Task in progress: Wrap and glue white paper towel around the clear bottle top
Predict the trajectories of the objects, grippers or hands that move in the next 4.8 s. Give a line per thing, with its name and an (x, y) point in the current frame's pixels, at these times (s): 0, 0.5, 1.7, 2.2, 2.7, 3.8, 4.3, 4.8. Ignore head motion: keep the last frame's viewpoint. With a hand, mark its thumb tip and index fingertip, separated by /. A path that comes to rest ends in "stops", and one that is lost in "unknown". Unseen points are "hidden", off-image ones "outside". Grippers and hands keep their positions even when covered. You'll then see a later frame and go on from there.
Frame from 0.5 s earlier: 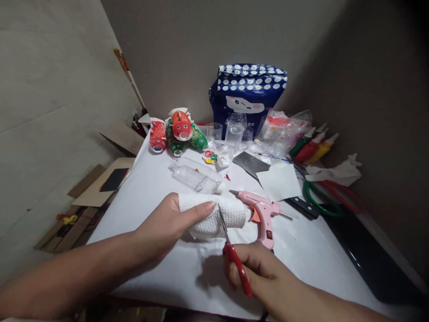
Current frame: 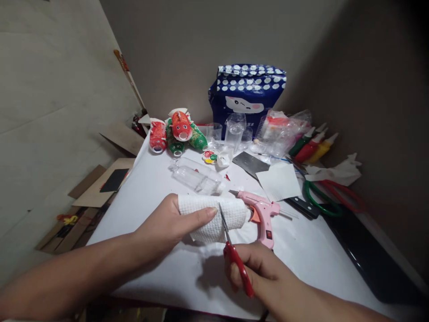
white textured paper towel: (212, 220) (210, 211) (211, 219) (212, 219) (212, 214) (211, 214) (210, 211) (208, 212)
left hand: (219, 211)/(224, 202) (220, 211)/(222, 202) (219, 209)/(224, 189) (220, 211)/(224, 193) (223, 210)/(225, 189) (218, 203)/(224, 190) (220, 210)/(222, 199) (222, 215)/(223, 201)
right hand: (222, 261)/(242, 288) (234, 265)/(244, 291) (224, 263)/(241, 289) (233, 265)/(239, 291) (231, 263)/(241, 289) (228, 261)/(241, 288) (221, 267)/(243, 289) (231, 263)/(247, 293)

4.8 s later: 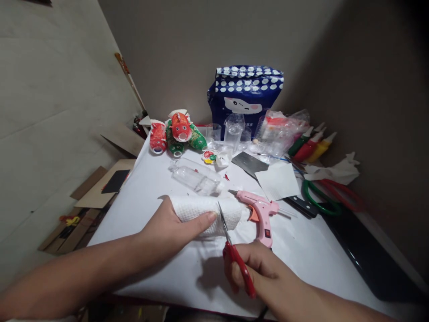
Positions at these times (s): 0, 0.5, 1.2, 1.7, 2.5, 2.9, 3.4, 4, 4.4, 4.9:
left hand: (220, 214)/(221, 200) (216, 215)/(218, 200) (210, 202)/(217, 184) (217, 212)/(219, 191) (213, 214)/(215, 195) (216, 213)/(213, 195) (218, 213)/(215, 195) (217, 225)/(219, 215) (219, 225)/(220, 212) (216, 216)/(223, 199)
right hand: (227, 259)/(244, 289) (231, 264)/(245, 291) (219, 261)/(238, 287) (221, 269)/(239, 292) (227, 271)/(244, 298) (224, 270)/(240, 300) (222, 266)/(242, 294) (228, 265)/(244, 293) (227, 262)/(244, 293) (229, 270)/(242, 297)

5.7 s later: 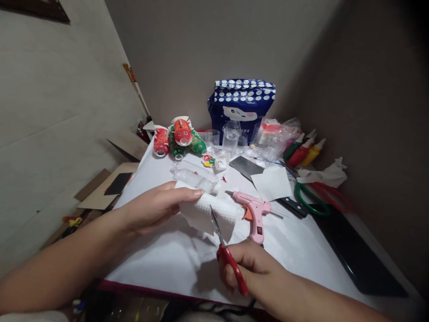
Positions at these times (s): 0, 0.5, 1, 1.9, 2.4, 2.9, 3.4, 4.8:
white textured paper towel: (208, 215) (212, 210) (215, 206) (212, 209) (212, 209) (210, 205) (208, 202) (212, 210)
small red-handled scissors: (225, 250) (231, 241) (230, 232) stops
left hand: (206, 193)/(216, 204) (214, 195)/(222, 190) (221, 199)/(228, 187) (222, 200)/(226, 190) (223, 202)/(226, 193) (222, 203)/(226, 192) (220, 204)/(223, 193) (221, 199)/(223, 180)
right hand: (221, 266)/(237, 289) (224, 260)/(242, 281) (228, 238)/(239, 268) (228, 240)/(239, 268) (224, 237)/(234, 265) (226, 240)/(240, 269) (228, 239)/(241, 269) (222, 244)/(240, 266)

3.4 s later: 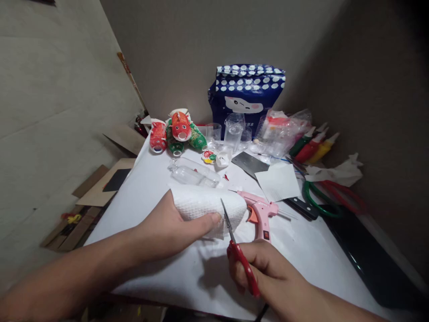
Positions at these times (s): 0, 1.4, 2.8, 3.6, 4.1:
white textured paper towel: (209, 208) (215, 220) (211, 223) (210, 220) (210, 218)
left hand: (224, 212)/(226, 197) (226, 207)/(227, 181) (221, 207)/(226, 188) (217, 198)/(225, 183) (216, 202)/(224, 187)
right hand: (235, 260)/(250, 290) (227, 262)/(248, 287) (228, 265)/(246, 293) (224, 269)/(245, 291) (225, 270)/(244, 292)

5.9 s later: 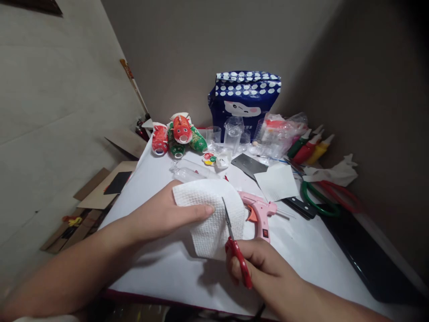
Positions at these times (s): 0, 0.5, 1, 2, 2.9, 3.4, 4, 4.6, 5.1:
white textured paper towel: (210, 218) (213, 218) (212, 223) (209, 226) (211, 225) (211, 224) (211, 227) (209, 232) (209, 231)
left hand: (219, 208)/(223, 202) (219, 201)/(223, 206) (223, 209)/(218, 222) (221, 206)/(216, 224) (222, 210)/(204, 230) (221, 207)/(202, 227) (220, 204)/(214, 222) (223, 207)/(210, 235) (222, 208)/(218, 231)
right hand: (226, 256)/(243, 282) (223, 263)/(233, 284) (223, 265)/(238, 288) (228, 261)/(241, 289) (230, 264)/(242, 287) (225, 262)/(245, 286) (225, 262)/(241, 287) (228, 262)/(241, 290) (226, 261)/(241, 286)

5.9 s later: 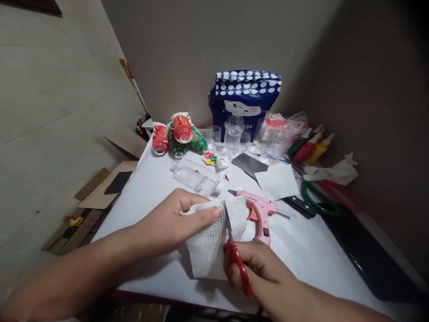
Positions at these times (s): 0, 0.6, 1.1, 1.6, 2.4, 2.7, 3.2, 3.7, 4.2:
white textured paper towel: (212, 236) (211, 236) (209, 238) (211, 238) (208, 240) (207, 237) (208, 225) (206, 257) (217, 290)
small red-handled scissors: (231, 244) (230, 244) (232, 243) (232, 242) (231, 241) (242, 227) (240, 224) (230, 237) (251, 249)
left hand: (225, 209)/(217, 238) (225, 209)/(218, 238) (225, 214)/(216, 240) (224, 211)/(217, 239) (225, 209)/(220, 233) (224, 203)/(226, 216) (224, 197)/(229, 208) (230, 205)/(228, 218) (219, 222)/(214, 226)
right hand: (223, 267)/(241, 288) (224, 263)/(242, 289) (222, 267)/(242, 287) (226, 261)/(245, 284) (222, 261)/(243, 285) (230, 235)/(229, 255) (229, 233)/(213, 235) (220, 255)/(218, 274) (243, 292)/(230, 291)

